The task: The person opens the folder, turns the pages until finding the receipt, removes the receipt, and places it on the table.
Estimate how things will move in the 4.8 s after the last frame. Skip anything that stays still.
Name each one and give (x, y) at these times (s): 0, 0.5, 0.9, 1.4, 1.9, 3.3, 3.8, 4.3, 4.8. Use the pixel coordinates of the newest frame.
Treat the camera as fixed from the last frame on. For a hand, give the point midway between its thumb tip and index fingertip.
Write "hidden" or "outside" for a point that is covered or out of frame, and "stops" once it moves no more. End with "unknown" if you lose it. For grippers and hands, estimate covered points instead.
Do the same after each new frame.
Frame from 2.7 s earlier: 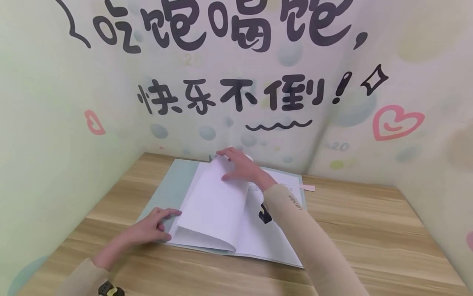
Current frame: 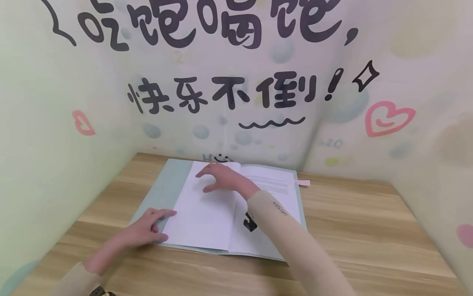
white paper page: (272, 196) (272, 196) (272, 196) (272, 196) (268, 210) stops
right hand: (201, 183) (231, 165) (258, 158) (283, 163) (294, 173) (289, 187) stops

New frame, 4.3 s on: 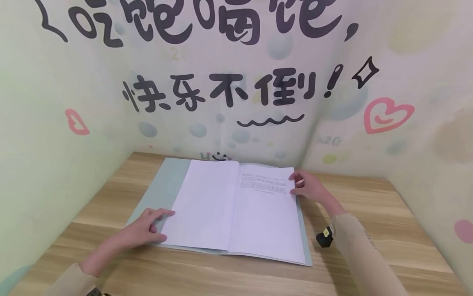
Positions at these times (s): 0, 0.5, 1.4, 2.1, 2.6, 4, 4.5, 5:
white paper page: (267, 209) (267, 209) (268, 206) (265, 205) (256, 206) (236, 212) (215, 208) (203, 207)
right hand: (289, 185) (289, 184) (291, 169) (281, 162) (258, 160) (221, 182) (211, 184) (203, 186)

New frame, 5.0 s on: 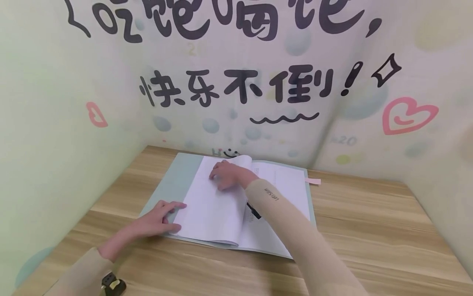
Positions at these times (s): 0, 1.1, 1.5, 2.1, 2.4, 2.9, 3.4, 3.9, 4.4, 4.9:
white paper page: (264, 229) (264, 229) (264, 229) (264, 229) (264, 229) (264, 229) (264, 229) (282, 208) stops
right hand: (215, 181) (210, 184) (210, 184) (210, 182) (220, 170) (260, 159) (286, 162) (299, 173) (299, 184) (300, 187)

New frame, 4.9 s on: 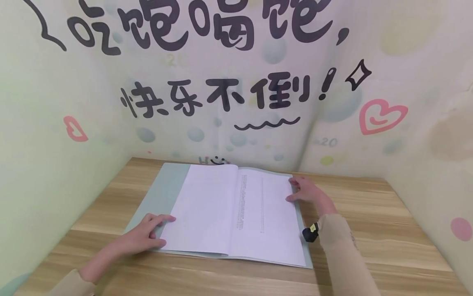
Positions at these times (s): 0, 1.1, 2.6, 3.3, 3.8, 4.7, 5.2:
white paper page: (266, 214) (266, 215) (267, 213) (269, 212) (266, 210) (250, 213) (238, 211)
right hand: (286, 189) (285, 188) (287, 185) (288, 178) (286, 166) (266, 152) (244, 151)

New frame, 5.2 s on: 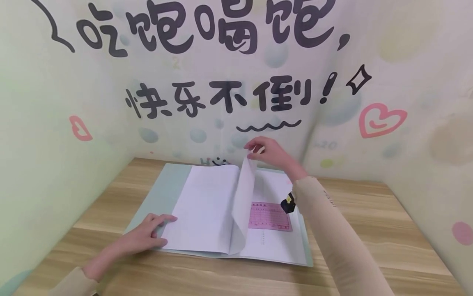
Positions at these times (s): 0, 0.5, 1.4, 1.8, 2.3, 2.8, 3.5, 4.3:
white paper page: (242, 206) (226, 204) (216, 209) (205, 209) stops
right hand: (246, 153) (230, 158) (213, 179) (204, 183) (192, 186) (190, 193) (194, 185) (236, 179)

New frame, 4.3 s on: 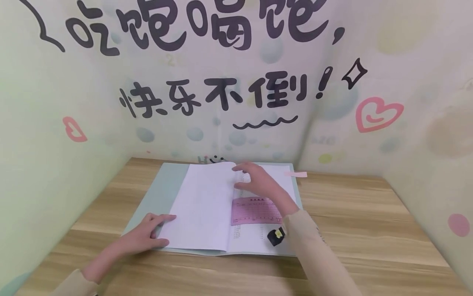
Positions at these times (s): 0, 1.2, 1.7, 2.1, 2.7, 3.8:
pink receipt: (258, 211) (258, 211) (260, 213) (261, 215) (264, 214) (286, 206)
right hand: (233, 178) (280, 206) (281, 214) (281, 215) (282, 212) (304, 204)

